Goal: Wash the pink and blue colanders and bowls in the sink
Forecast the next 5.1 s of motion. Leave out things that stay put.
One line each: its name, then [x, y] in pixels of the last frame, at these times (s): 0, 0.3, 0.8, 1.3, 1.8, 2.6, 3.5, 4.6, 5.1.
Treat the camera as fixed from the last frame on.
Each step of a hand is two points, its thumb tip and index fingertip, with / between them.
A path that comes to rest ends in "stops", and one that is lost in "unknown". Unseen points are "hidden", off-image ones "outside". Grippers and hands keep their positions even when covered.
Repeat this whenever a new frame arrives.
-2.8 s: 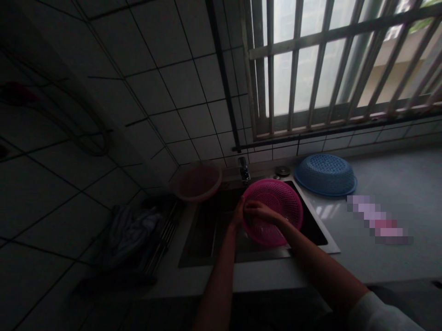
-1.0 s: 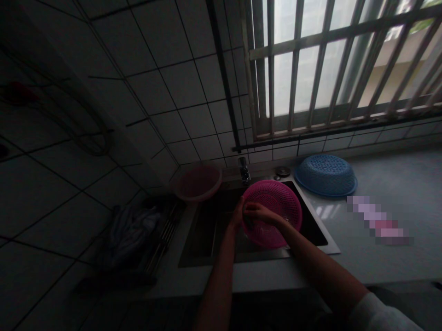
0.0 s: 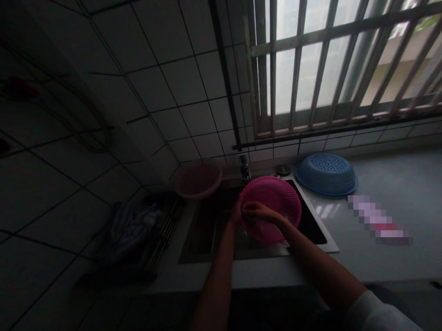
dark scouring pad: [248, 217] [250, 205] [249, 207] [247, 212] [247, 215] [256, 201] [254, 201] [248, 211] [246, 215]
right hand: [244, 213]/[244, 212] [248, 202]/[248, 201] [248, 203]/[247, 203] [245, 209]/[244, 207] [246, 210]/[244, 209] [255, 198]/[253, 198] [252, 197]/[252, 197] [247, 206]/[246, 206] [245, 209]/[244, 209]

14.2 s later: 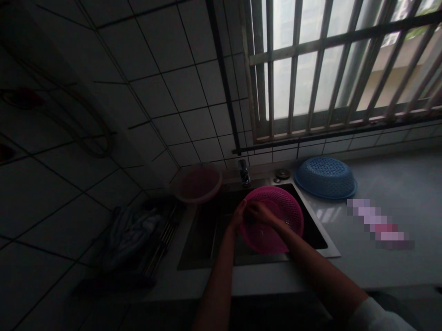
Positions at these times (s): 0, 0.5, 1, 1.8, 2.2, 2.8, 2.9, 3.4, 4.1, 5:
dark scouring pad: [249, 214] [252, 205] [254, 203] [254, 205] [247, 214] [250, 210] [249, 218] [247, 221] [255, 206] [258, 203]
right hand: [247, 208]/[244, 206] [251, 200]/[251, 202] [252, 199]/[253, 200] [252, 200]/[252, 201] [246, 209]/[246, 210] [248, 205]/[248, 207] [245, 213]/[245, 213] [245, 218]/[245, 218] [256, 201]/[253, 201] [257, 196]/[256, 196]

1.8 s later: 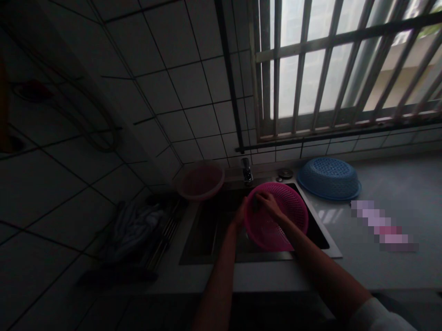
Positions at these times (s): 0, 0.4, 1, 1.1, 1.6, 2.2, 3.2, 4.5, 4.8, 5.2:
dark scouring pad: [256, 203] [248, 213] [252, 209] [250, 217] [248, 220] [256, 205] [260, 201] [253, 204] [247, 219] [247, 220]
right hand: [253, 199]/[253, 199] [247, 207]/[247, 209] [249, 204]/[249, 206] [247, 211]/[246, 212] [246, 216]/[246, 216] [257, 199]/[254, 199] [258, 195]/[257, 195] [251, 201]/[250, 202] [247, 212]/[246, 212] [246, 211]/[245, 212]

